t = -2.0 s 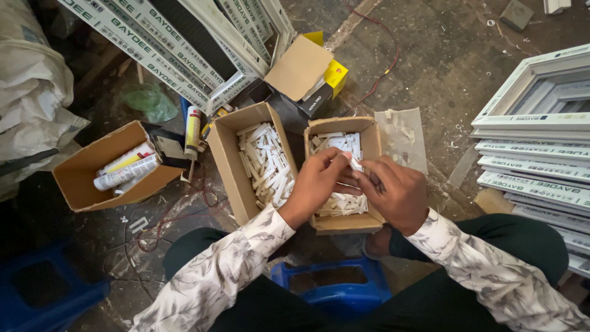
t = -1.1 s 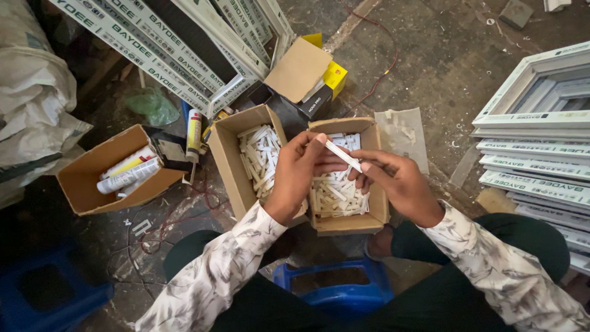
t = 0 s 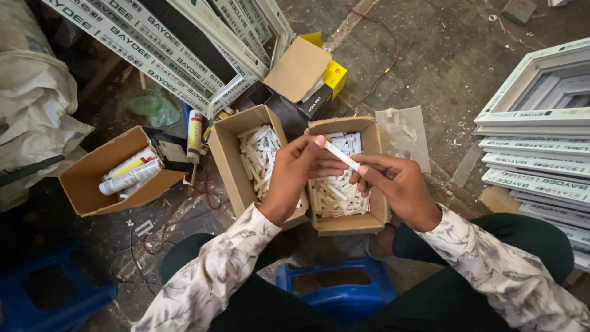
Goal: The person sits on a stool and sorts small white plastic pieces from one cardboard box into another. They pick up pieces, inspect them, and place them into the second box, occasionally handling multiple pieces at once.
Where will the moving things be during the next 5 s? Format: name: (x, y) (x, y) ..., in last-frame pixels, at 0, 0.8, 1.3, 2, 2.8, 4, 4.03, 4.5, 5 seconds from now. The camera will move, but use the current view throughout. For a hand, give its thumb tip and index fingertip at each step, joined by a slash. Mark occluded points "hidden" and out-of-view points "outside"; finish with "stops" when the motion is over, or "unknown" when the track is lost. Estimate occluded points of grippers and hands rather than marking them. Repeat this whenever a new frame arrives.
white slotted plastic piece: hidden hidden hidden hidden (349, 184) (309, 146) (305, 145) (300, 143) (310, 147)
left hand: (319, 139)/(329, 147) (295, 157)/(283, 159) (282, 150)/(264, 149) (281, 155)/(266, 152) (345, 188)/(332, 178) (319, 160)/(305, 156) (315, 159)/(303, 154) (309, 155)/(303, 146) (316, 152)/(311, 147)
right hand: (363, 171)/(351, 160) (355, 181)/(350, 164) (363, 168)/(361, 159) (329, 197)/(330, 179) (352, 203)/(353, 191) (357, 183)/(362, 178) (357, 184)/(360, 177) (361, 209)/(353, 197) (358, 208)/(353, 198)

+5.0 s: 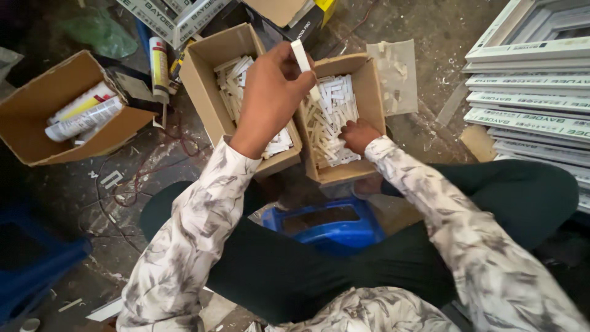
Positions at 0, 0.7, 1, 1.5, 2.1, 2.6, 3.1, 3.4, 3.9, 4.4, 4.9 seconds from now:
white slotted plastic piece: (304, 67) (322, 102) (328, 103) (323, 114) (329, 98) (322, 97) (322, 97) (324, 98) (333, 104) (338, 111) (346, 108)
white plastic strip: hidden (350, 116) (350, 126) (343, 126) (354, 109) (352, 113) (352, 113) (352, 112) (347, 113) (347, 118) (350, 110)
white slotted plastic piece: hidden (365, 114) (364, 117) (370, 104) (377, 109) (374, 111) (374, 107) (375, 107) (369, 111) (364, 114) (383, 107)
left hand: (311, 74)/(304, 68) (330, 114)/(331, 98) (337, 114)/(340, 103) (334, 108)/(334, 113) (329, 99)/(330, 102) (324, 86)/(329, 94) (325, 88)/(331, 94) (327, 90)/(331, 95) (336, 96)/(343, 105) (342, 105)/(349, 117) (325, 82)/(339, 104)
right hand: (343, 148)/(338, 139) (356, 131)/(356, 127) (358, 126)/(354, 130) (353, 130)/(362, 93) (363, 123)/(366, 110) (362, 129)/(362, 112) (366, 129)/(364, 112) (365, 128)/(366, 110) (360, 133)/(361, 114) (360, 134)/(356, 117) (360, 131)/(368, 106)

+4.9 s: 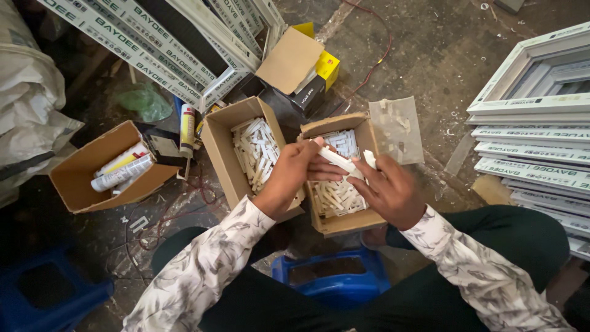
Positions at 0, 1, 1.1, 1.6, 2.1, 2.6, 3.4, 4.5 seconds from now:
white slotted plastic piece: (371, 160) (372, 170) (374, 171) (359, 168) (346, 164) (346, 165) (317, 134) (299, 154)
left hand: (318, 139)/(333, 157) (324, 142)/(339, 163) (323, 141)/(333, 162) (318, 146)/(315, 162) (325, 156)/(321, 144) (342, 163)/(337, 164) (310, 134)/(313, 126) (297, 144)/(299, 144)
right hand: (352, 181)/(355, 159) (362, 180)/(359, 166) (366, 182)/(361, 167) (352, 184)/(352, 172) (358, 185)/(347, 178) (351, 177)/(361, 173) (339, 189)/(341, 179) (371, 162)/(362, 156)

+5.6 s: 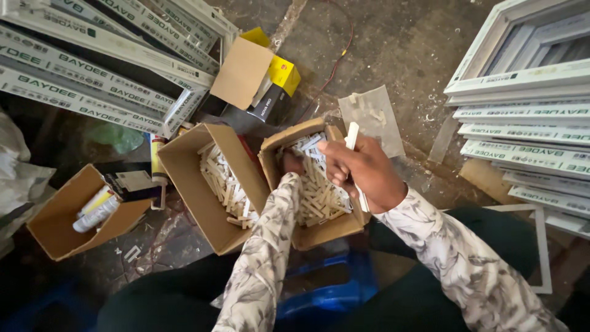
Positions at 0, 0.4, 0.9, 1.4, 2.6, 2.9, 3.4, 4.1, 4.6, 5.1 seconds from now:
white slotted plastic piece: (283, 152) (291, 147) (229, 171) (201, 143) (272, 142) (263, 144) (247, 144) (237, 156) (254, 164) (249, 166)
white plastic strip: hidden hidden hidden (264, 166) (307, 158) (295, 155) (260, 153) (240, 164) (248, 164) (250, 165)
long white plastic piece: (354, 152) (343, 132) (302, 180) (311, 169) (351, 172) (336, 170) (302, 175) (279, 202) stops
left hand: (304, 153)/(300, 153) (292, 145)/(299, 139) (221, 158)/(239, 157) (189, 138)/(205, 131) (278, 135)/(283, 138) (266, 134)/(273, 138) (243, 140)/(256, 132) (246, 164)/(247, 149) (257, 170)/(265, 151) (255, 173)/(258, 152)
right hand: (325, 146)/(342, 173) (311, 133)/(297, 130) (275, 195)/(270, 184) (280, 173)/(276, 174) (328, 172)/(328, 165) (313, 174)/(314, 163) (279, 173)/(277, 159) (261, 184)/(242, 162) (265, 186)/(248, 162) (265, 185)/(248, 161)

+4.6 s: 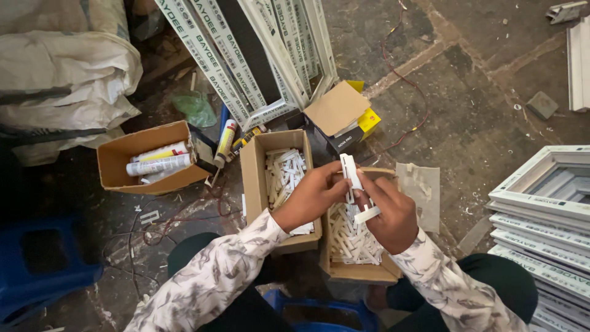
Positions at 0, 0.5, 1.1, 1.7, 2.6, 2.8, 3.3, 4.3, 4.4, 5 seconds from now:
white slotted plastic piece: (347, 177) (347, 176) (349, 183) (352, 189) (347, 184) (348, 187) (349, 186) (352, 186) (354, 191) (352, 195)
white plastic strip: (354, 173) (357, 175) (358, 176) (362, 178) (354, 181) (352, 184) (356, 184) (353, 189) (357, 194) (354, 197)
long white plastic piece: (367, 215) (368, 214) (381, 208) (389, 202) (373, 218) (370, 222) (373, 220) (365, 232) (371, 230) (372, 229)
left hand: (350, 182)/(358, 171) (351, 183)/(357, 169) (352, 188)/(357, 174) (355, 192)/(364, 178) (352, 184)/(359, 178) (356, 190)/(360, 182) (351, 189)/(359, 179) (351, 188)/(361, 190) (352, 184)/(360, 192) (349, 169)/(360, 189)
right hand: (357, 196)/(358, 171) (358, 194)/(360, 171) (359, 195)/(365, 168) (362, 194)/(364, 168) (355, 201)/(362, 176) (353, 205)/(359, 178) (355, 203)/(362, 179) (356, 209)/(358, 188) (358, 208)/(361, 186) (358, 215)/(363, 191)

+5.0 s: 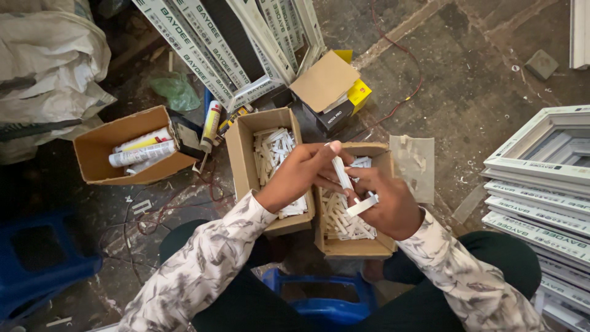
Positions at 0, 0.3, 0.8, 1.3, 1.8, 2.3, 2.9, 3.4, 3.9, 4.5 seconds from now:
white slotted plastic piece: (341, 172) (346, 171) (344, 172) (353, 158) (352, 162) (354, 169) (360, 163) (348, 168) hidden hidden
white plastic strip: (343, 173) (347, 173) (346, 174) (355, 160) (353, 164) (356, 171) (362, 165) (350, 170) hidden hidden
long white plastic piece: (362, 206) (363, 205) (361, 210) (397, 186) (387, 185) (392, 192) (391, 190) (382, 184) (369, 200) (380, 196)
left hand: (335, 145)/(350, 165) (337, 147)/(346, 171) (348, 163)/(348, 180) (346, 137)/(358, 157) (348, 148)/(360, 166) (349, 153)/(370, 176) (349, 145)/(357, 158) (340, 146)/(333, 159) (363, 180)/(358, 174) (359, 180)/(375, 198)
right hand: (348, 192)/(351, 167) (352, 190)/(351, 169) (351, 193)/(349, 171) (382, 173)/(366, 189) (371, 181)/(360, 197) (375, 193)/(369, 208) (371, 188)/(361, 194) (366, 184)/(354, 192) (369, 178)/(349, 198) (416, 158)/(382, 152)

